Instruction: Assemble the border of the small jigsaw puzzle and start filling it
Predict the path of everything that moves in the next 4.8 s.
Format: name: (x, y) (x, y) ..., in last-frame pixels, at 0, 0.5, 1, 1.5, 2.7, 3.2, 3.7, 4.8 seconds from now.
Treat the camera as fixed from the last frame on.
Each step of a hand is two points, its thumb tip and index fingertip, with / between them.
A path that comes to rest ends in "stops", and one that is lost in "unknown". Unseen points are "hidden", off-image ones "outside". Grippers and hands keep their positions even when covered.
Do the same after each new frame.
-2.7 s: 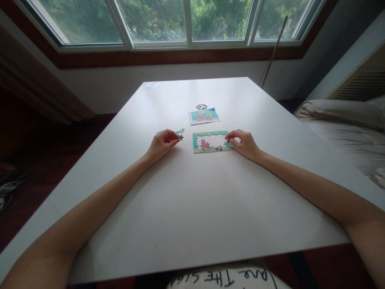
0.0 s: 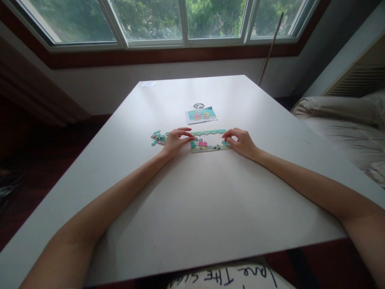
left hand: (195, 138)/(194, 137) (196, 138)/(195, 138) (196, 138)/(195, 137) (196, 139)/(195, 139) (188, 144)/(197, 140) (189, 144)/(199, 141) (189, 144)/(198, 141) (193, 142)/(198, 139)

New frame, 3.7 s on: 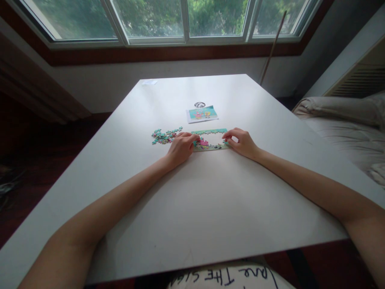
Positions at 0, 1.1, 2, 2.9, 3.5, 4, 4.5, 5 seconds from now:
left hand: (190, 143)/(199, 140) (193, 141)/(199, 138) (199, 143)/(201, 144) (196, 141)/(200, 140) (195, 145)/(197, 147) (193, 145)/(197, 144) (193, 146)/(196, 146) (197, 154)/(200, 154)
right hand: (229, 139)/(223, 140) (228, 139)/(223, 140) (228, 139)/(223, 141) (206, 149)/(200, 145) (206, 149)/(200, 145) (205, 150)/(199, 145) (205, 150)/(198, 145) (206, 150)/(202, 146)

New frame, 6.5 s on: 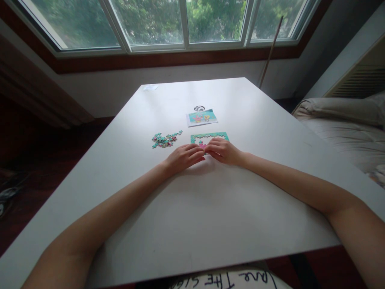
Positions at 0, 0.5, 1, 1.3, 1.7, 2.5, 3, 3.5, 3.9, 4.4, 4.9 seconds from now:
left hand: (204, 159)/(204, 156) (203, 158)/(204, 154) (201, 155)/(203, 153) (196, 145)/(196, 145) (193, 147)/(193, 148) (195, 148)/(195, 149) (194, 147)/(195, 149) (194, 146)/(196, 147) (193, 146)/(194, 144) (194, 148)/(196, 147) (194, 150)/(201, 151)
right hand: (208, 152)/(206, 155) (208, 152)/(207, 155) (208, 150)/(206, 152) (209, 146)/(206, 147) (208, 149)/(206, 150) (206, 152)/(203, 154) stops

